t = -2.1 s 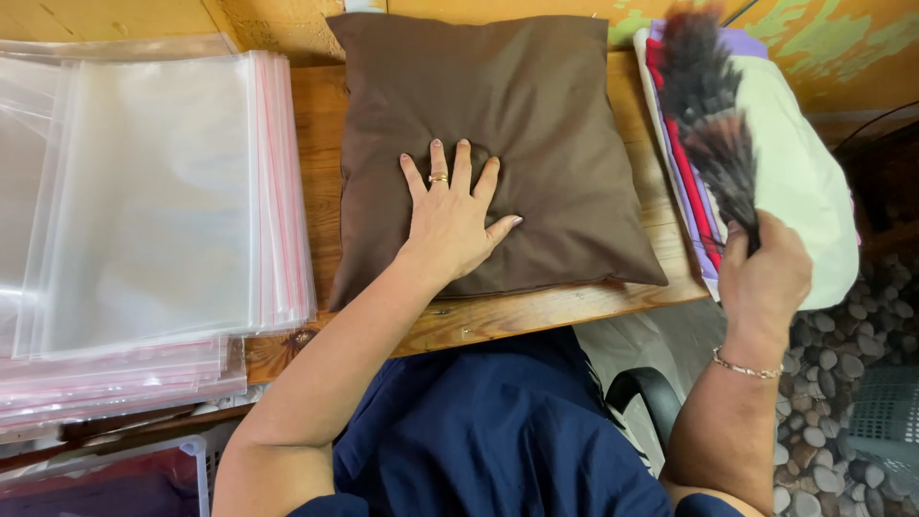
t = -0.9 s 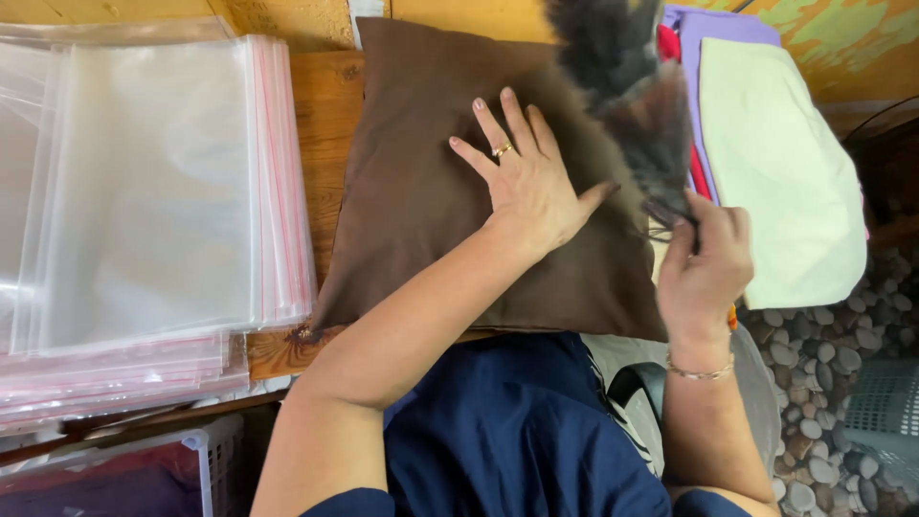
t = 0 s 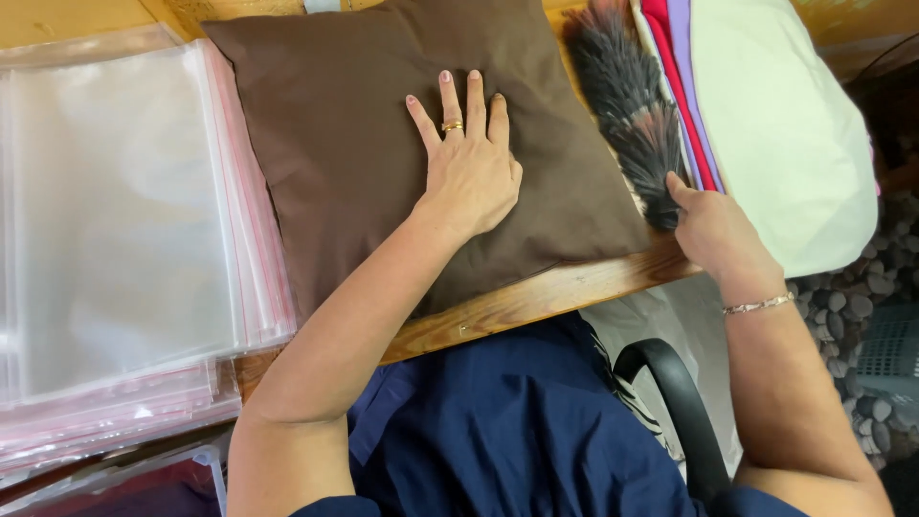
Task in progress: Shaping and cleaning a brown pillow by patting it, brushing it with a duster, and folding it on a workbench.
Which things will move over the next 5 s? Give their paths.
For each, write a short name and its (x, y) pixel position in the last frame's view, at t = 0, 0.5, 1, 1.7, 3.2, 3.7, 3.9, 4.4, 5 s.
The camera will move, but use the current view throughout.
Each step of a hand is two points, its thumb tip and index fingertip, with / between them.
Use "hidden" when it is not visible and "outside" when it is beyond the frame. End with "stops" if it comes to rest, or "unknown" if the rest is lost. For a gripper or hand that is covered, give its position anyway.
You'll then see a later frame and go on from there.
brown pillow: (419, 151) (448, 161) (460, 171) (447, 170) (514, 211) (510, 204) (504, 196) (500, 202) (506, 205)
feather duster: (646, 151) (696, 114) (643, 113) (520, 114) (603, 178) (697, 128) (510, 248) (487, 160) (674, 127)
left hand: (504, 154)/(494, 100) (546, 190)/(526, 130) (557, 214)/(542, 144) (549, 204)/(500, 113) (601, 272)/(569, 159) (558, 213)/(501, 130) (551, 217)/(498, 128) (547, 213)/(495, 224) (499, 152)/(480, 82)
right hand: (697, 213)/(670, 175) (731, 181)/(724, 135) (695, 168)/(686, 130) (586, 183)/(559, 142) (696, 266)/(678, 229) (759, 211)/(742, 160) (626, 264)/(574, 235) (603, 200)/(557, 164) (727, 219)/(710, 169)

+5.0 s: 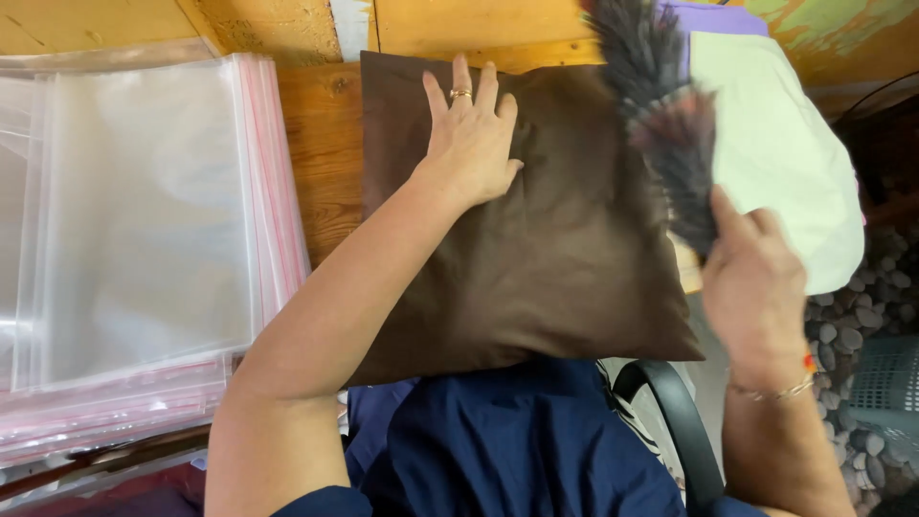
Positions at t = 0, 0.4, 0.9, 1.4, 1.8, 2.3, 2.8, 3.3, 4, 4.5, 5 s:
brown pillow: (517, 218) (518, 205) (536, 179) (477, 231) (471, 224) (470, 226) (476, 218) stops
feather duster: (678, 151) (707, 175) (555, 214) (695, 149) (589, 177) (534, 192) (662, 131) (643, 157) (643, 149) (648, 144) (654, 150)
left hand: (513, 168)/(498, 102) (481, 112)/(453, 114) (452, 180)/(438, 79) (418, 254)/(430, 271) (507, 191)/(474, 130) (516, 196)/(487, 168) (508, 190)/(473, 133) (508, 187)/(471, 130) (508, 186)/(473, 128) (505, 185)/(468, 128) (497, 180)/(474, 145)
right hand: (727, 237)/(710, 190) (750, 241)/(736, 198) (651, 271)/(608, 230) (750, 233)/(734, 184) (654, 254)/(638, 216) (625, 259)/(590, 218) (680, 227)/(683, 172) (678, 224)/(667, 184) (670, 229)/(664, 183) (677, 207)/(670, 172) (600, 227)/(634, 199)

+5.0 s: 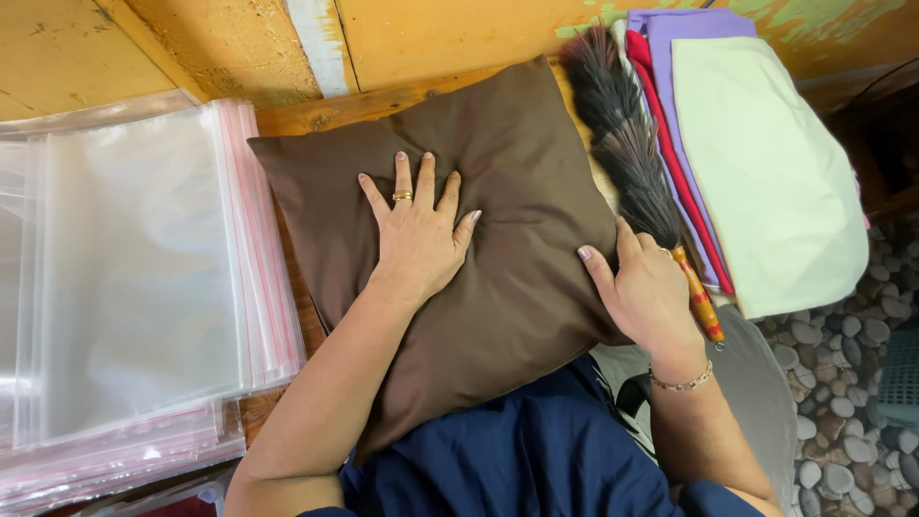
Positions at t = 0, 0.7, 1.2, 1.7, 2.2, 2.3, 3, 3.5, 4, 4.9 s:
brown pillow: (457, 247) (481, 223) (463, 229) (462, 220) (455, 223) (458, 223) (454, 226) (451, 218) stops
feather duster: (635, 175) (635, 175) (633, 155) (667, 149) (565, 168) (615, 171) (605, 178) (501, 218) (453, 253) (567, 136)
left hand: (476, 214)/(454, 179) (452, 180)/(431, 217) (487, 215)/(436, 167) (492, 217)/(450, 165) (498, 226)/(420, 151) (498, 224)/(425, 152) (499, 243)/(416, 158) (496, 223)/(435, 152) (488, 224)/(450, 176) (490, 250)/(485, 199)
right hand: (583, 255)/(619, 224) (620, 161)/(608, 113) (647, 193)/(666, 204) (697, 214)/(702, 184) (623, 216)/(606, 188) (660, 218)/(648, 185) (649, 228)/(640, 204) (576, 261)/(551, 231) (550, 270)/(517, 248) (502, 249)/(497, 208)

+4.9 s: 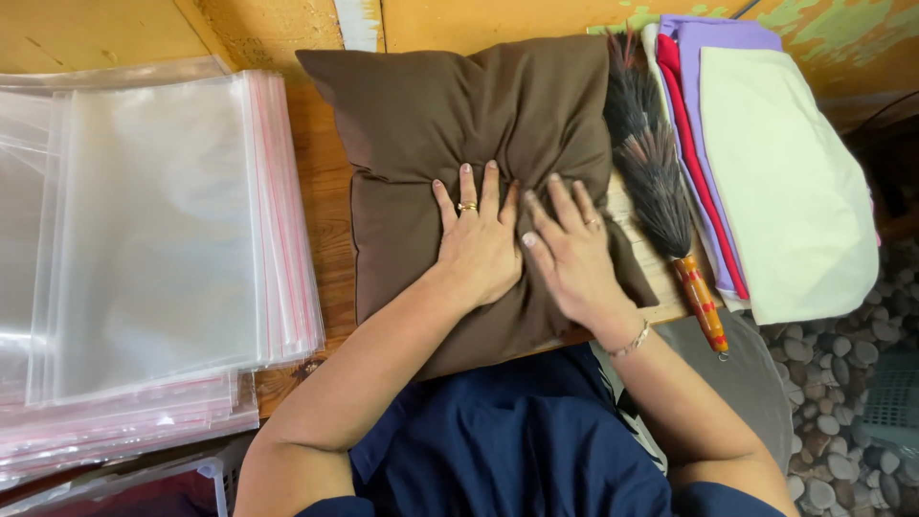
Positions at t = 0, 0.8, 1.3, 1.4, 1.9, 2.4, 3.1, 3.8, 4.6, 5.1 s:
brown pillow: (481, 201) (497, 258) (500, 242) (503, 242) (502, 242) (509, 241) (495, 248) (479, 239) (498, 253) (496, 187)
left hand: (516, 238)/(515, 187) (473, 144)/(451, 106) (456, 140)/(426, 114) (477, 149)/(441, 109) (428, 114)/(397, 70) (473, 183)/(458, 159) (478, 179)/(474, 140) (465, 195)/(452, 101) (461, 170)/(448, 141) (484, 256)/(460, 165)
right hand: (528, 238)/(527, 197) (621, 182)/(621, 142) (560, 160)/(558, 126) (551, 160)/(545, 123) (580, 103)/(588, 86) (527, 193)/(532, 146) (514, 199)/(508, 152) (472, 186)/(459, 99) (560, 157)/(558, 125) (549, 254)/(545, 190)

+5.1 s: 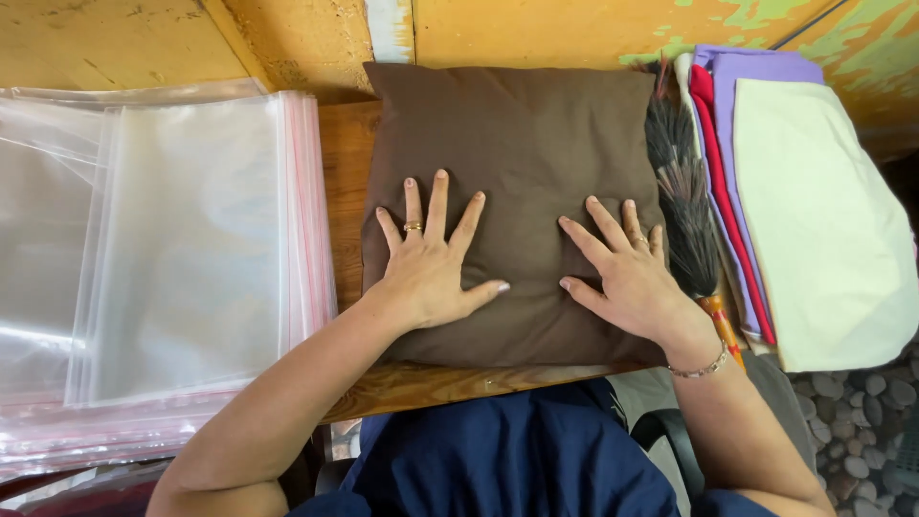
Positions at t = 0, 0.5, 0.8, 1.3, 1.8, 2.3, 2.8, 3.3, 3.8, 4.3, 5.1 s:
brown pillow: (514, 218) (527, 191) (523, 184) (511, 171) (518, 191) (519, 241) (514, 229) (513, 268) (518, 191) (525, 142) (530, 188)
left hand: (500, 289)/(479, 197) (502, 237)/(478, 224) (463, 260)/(443, 193) (479, 264)/(464, 252) (506, 285)/(494, 155) (466, 300)/(480, 221) (484, 215)/(484, 135) (464, 345)/(475, 190) (468, 250)/(483, 159) (483, 268)/(491, 221) (495, 211)/(498, 167)
right hand: (566, 287)/(564, 221) (567, 228)/(579, 211) (631, 272)/(637, 224) (567, 276)/(564, 257) (573, 266)/(565, 156) (599, 283)/(594, 243) (545, 215)/(540, 153) (604, 348)/(608, 203) (607, 250)/(587, 186) (533, 285)/(535, 223) (566, 221)/(570, 189)

